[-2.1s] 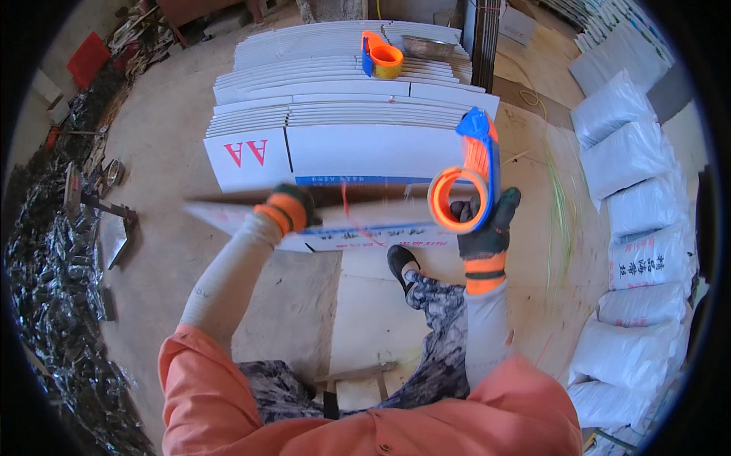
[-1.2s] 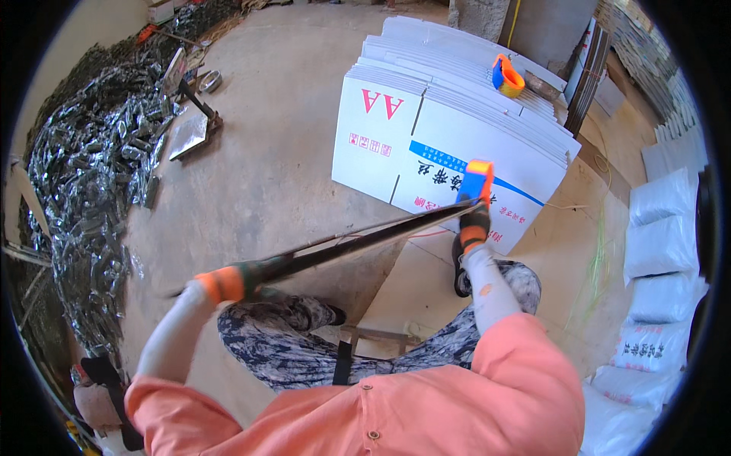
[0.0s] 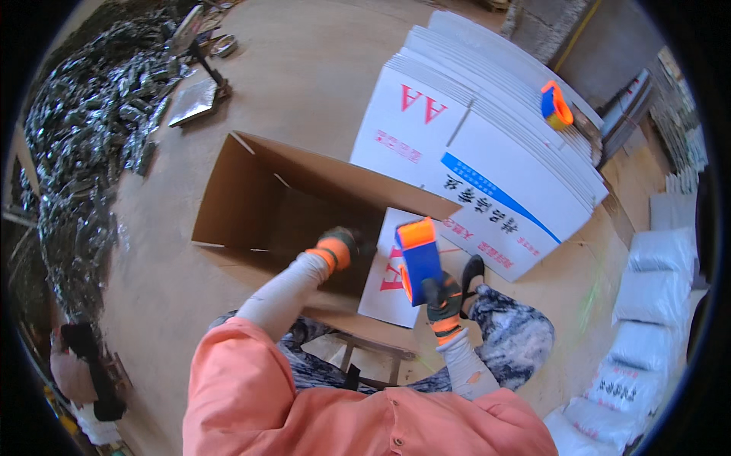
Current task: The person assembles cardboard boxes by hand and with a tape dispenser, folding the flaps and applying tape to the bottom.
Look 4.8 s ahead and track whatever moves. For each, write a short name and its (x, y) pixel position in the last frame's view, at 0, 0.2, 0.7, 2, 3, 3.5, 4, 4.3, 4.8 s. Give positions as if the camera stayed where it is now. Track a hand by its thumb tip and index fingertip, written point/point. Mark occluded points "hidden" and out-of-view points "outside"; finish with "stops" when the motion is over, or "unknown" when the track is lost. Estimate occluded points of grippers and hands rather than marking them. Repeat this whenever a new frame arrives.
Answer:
blue and orange tape dispenser: (419, 260) (405, 268) (389, 264) (360, 258) (272, 232) (389, 271) (494, 296) (449, 280) (438, 246)
white printed cardboard box: (320, 234) (319, 238) (335, 247) (327, 253) (340, 252) (332, 256) (335, 259) (334, 265) (327, 247)
left hand: (358, 250)/(350, 234) (234, 191)/(221, 170) (269, 188)/(260, 149) (307, 249)/(325, 261) (246, 202)/(243, 204) (279, 200)/(269, 187) (365, 244)/(364, 217) (366, 246)/(365, 219) (206, 212)/(206, 207)
right hand: (436, 280)/(432, 277) (410, 285)/(415, 285) (390, 293)/(401, 272) (368, 268)/(374, 265) (271, 236)/(294, 235) (397, 279)/(414, 274) (490, 303)/(501, 297) (444, 282)/(449, 280) (426, 259)/(428, 257)

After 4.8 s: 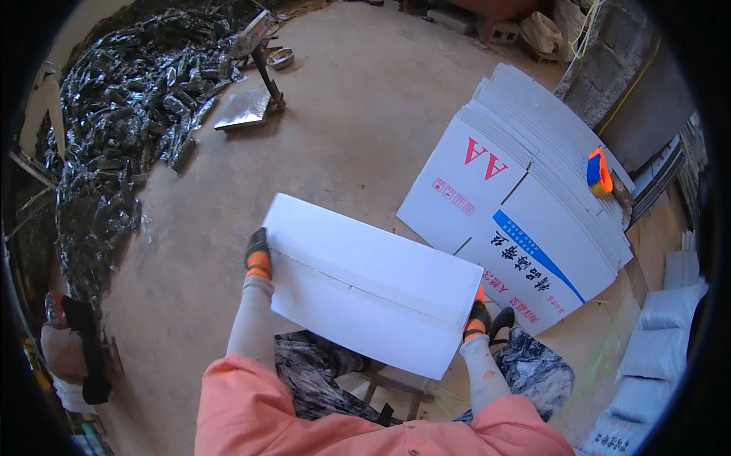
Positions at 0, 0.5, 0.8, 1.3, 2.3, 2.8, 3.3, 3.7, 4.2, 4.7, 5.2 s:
blue and orange tape dispenser: (480, 299) (512, 275) (527, 279) (550, 277) (589, 291) (512, 306) (454, 307) (424, 304) (444, 279) (403, 264) (404, 312)
white printed cardboard box: (368, 285) (324, 241) (307, 212) (298, 156) stops
white printed cardboard box: (505, 226) (505, 226) (505, 226) (511, 237) (389, 287) (359, 283) (333, 297) (360, 294) (360, 312) (366, 300) (370, 301)
left hand: (255, 231)/(254, 225) (289, 297)/(274, 262) (294, 245)/(288, 232) (499, 194)/(513, 173) (360, 307)/(359, 292) (492, 328)/(491, 329) (398, 356)/(393, 345) (282, 286)/(283, 264) (298, 291)/(301, 260) (338, 309)/(343, 280) (356, 301)/(361, 304)
right hand: (467, 309)/(469, 307) (512, 278)/(509, 286) (530, 289)/(526, 297) (561, 296)/(552, 292) (578, 299)/(577, 297) (511, 320)/(510, 316) (458, 335)/(455, 322) (427, 328)/(430, 315) (440, 313)/(438, 298) (407, 274)/(417, 272) (414, 317)/(421, 317)

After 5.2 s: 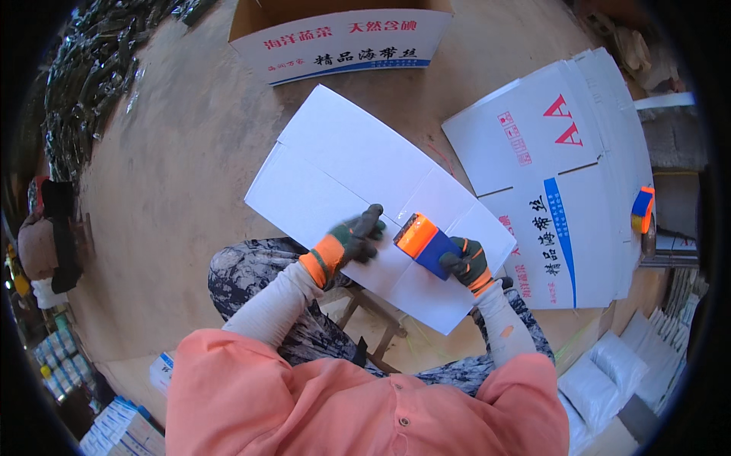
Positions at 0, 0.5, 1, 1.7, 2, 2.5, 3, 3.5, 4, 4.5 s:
blue and orange tape dispenser: (427, 245) (340, 177) (353, 192) (526, 329) (478, 279) (504, 263) (525, 249) (511, 241) (505, 239) (511, 241)
white printed cardboard box: (340, 34) (340, 34) (340, 34) (340, 34) (340, 34) (340, 34) (340, 34) (340, 34) outside outside
white printed cardboard box: (379, 209) (379, 202) (387, 209) (381, 217) (368, 214) (367, 198) (349, 132) (333, 75) (331, 80) (358, 40)
left hand: (379, 215)/(379, 219) (265, 124)/(263, 124) (300, 118)/(292, 119) (432, 219)/(443, 189) unknown
right hand: (438, 256)/(442, 256) (352, 188)/(375, 195) (373, 215)/(384, 209) (524, 332)/(530, 328) (479, 277)/(483, 270) (488, 252)/(491, 248) (535, 262)/(530, 270) (517, 256)/(517, 259) stops

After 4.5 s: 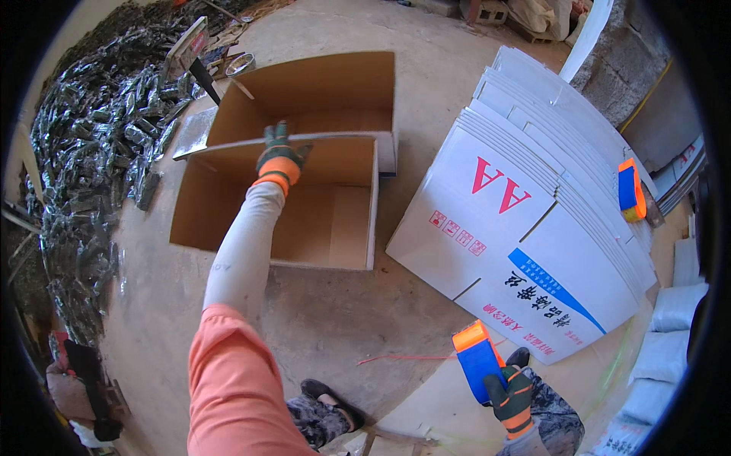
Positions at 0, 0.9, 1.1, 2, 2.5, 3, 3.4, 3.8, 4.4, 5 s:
blue and orange tape dispenser: (481, 361) (525, 366) (563, 362) (566, 304) (535, 364) (479, 403) (445, 401) (427, 367) (390, 404) (381, 408)
white printed cardboard box: (306, 105) (337, 55) stops
white printed cardboard box: (280, 203) (308, 139) stops
white printed cardboard box: (512, 245) (512, 245) (517, 262) (367, 315) (347, 347) (372, 359) (380, 355) (379, 380) (376, 360) (377, 356)
left hand: (308, 148)/(287, 128) (459, 182)/(466, 160) (541, 228)/(555, 206) (361, 373)/(351, 356) (515, 390)/(514, 381) (295, 351)/(285, 322) (290, 339)/(270, 302) (292, 415)/(291, 382) (339, 377)/(336, 353) (329, 379)/(335, 378)
right hand: (491, 378)/(496, 379) (528, 397)/(532, 389) (559, 394)/(559, 382) (558, 319)/(568, 313) (526, 394)/(540, 377) (477, 427)/(479, 416) (446, 425)/(459, 406) (440, 395)/(454, 374) (410, 412)/(420, 408) (391, 420)/(403, 410)

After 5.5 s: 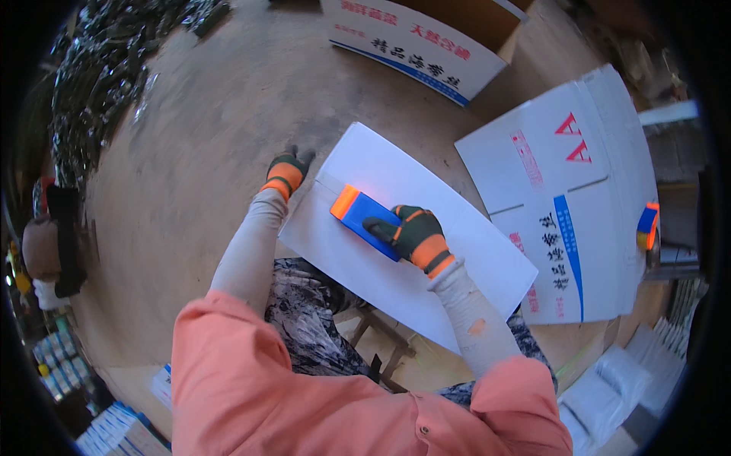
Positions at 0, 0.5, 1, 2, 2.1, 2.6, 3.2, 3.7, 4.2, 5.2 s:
blue and orange tape dispenser: (365, 219) (478, 295) (530, 333) (557, 296) (568, 304) (573, 299) (589, 315) (587, 334) (604, 357) (529, 330)
white printed cardboard box: (405, 237) (414, 245) (413, 250) (418, 182) (418, 202) (425, 130) outside outside stops
white printed cardboard box: (543, 205) (543, 205) (543, 205) (543, 205) (543, 205) (543, 205) (543, 205) (535, 212) (515, 233) (355, 241)
left hand: (321, 153)/(313, 149) (410, 191)/(407, 164) (469, 261)/(482, 234) (202, 150)/(199, 137) (273, 200)/(263, 147) (236, 228)/(237, 211) outside (584, 192)/(604, 179) (550, 249)/(554, 237) (458, 382)/(458, 379)
right hand: (369, 226)/(393, 225) (484, 307)/(495, 301) (531, 341)/(539, 338) (560, 306)/(552, 304) (569, 310)/(558, 313) (580, 307)/(568, 306) (589, 329)/(578, 331) (585, 357)/(581, 351) (596, 373)/(595, 359) (534, 350)/(526, 337)

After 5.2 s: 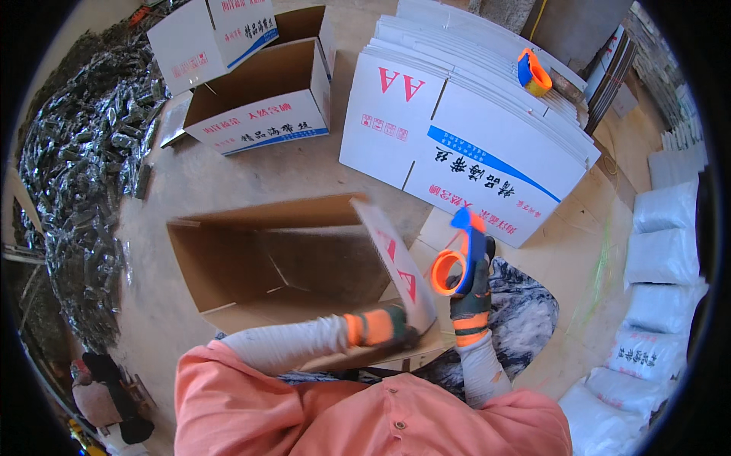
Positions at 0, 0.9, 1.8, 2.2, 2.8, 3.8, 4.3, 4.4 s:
blue and orange tape dispenser: (460, 253) (374, 250) (335, 217) (351, 260) (266, 253) (388, 264) (445, 271) (446, 266)
white printed cardboard box: (303, 279) (311, 249) (280, 256) (292, 257) (272, 255) (315, 253) (329, 260) (326, 258)
left hand: (410, 337)/(416, 335) (258, 267)/(255, 239) (284, 264)/(275, 236) (302, 263)/(300, 261) (213, 242)/(215, 241) (361, 244)/(356, 218) (360, 246)/(352, 220) (358, 244)/(349, 217)
right hand: (479, 266)/(468, 261) (384, 271)/(390, 257) (339, 223)/(357, 220) (360, 265)/(372, 265) (268, 256)/(291, 248) (398, 269)/(416, 260) (444, 268)/(450, 264) (447, 264)/(450, 261)

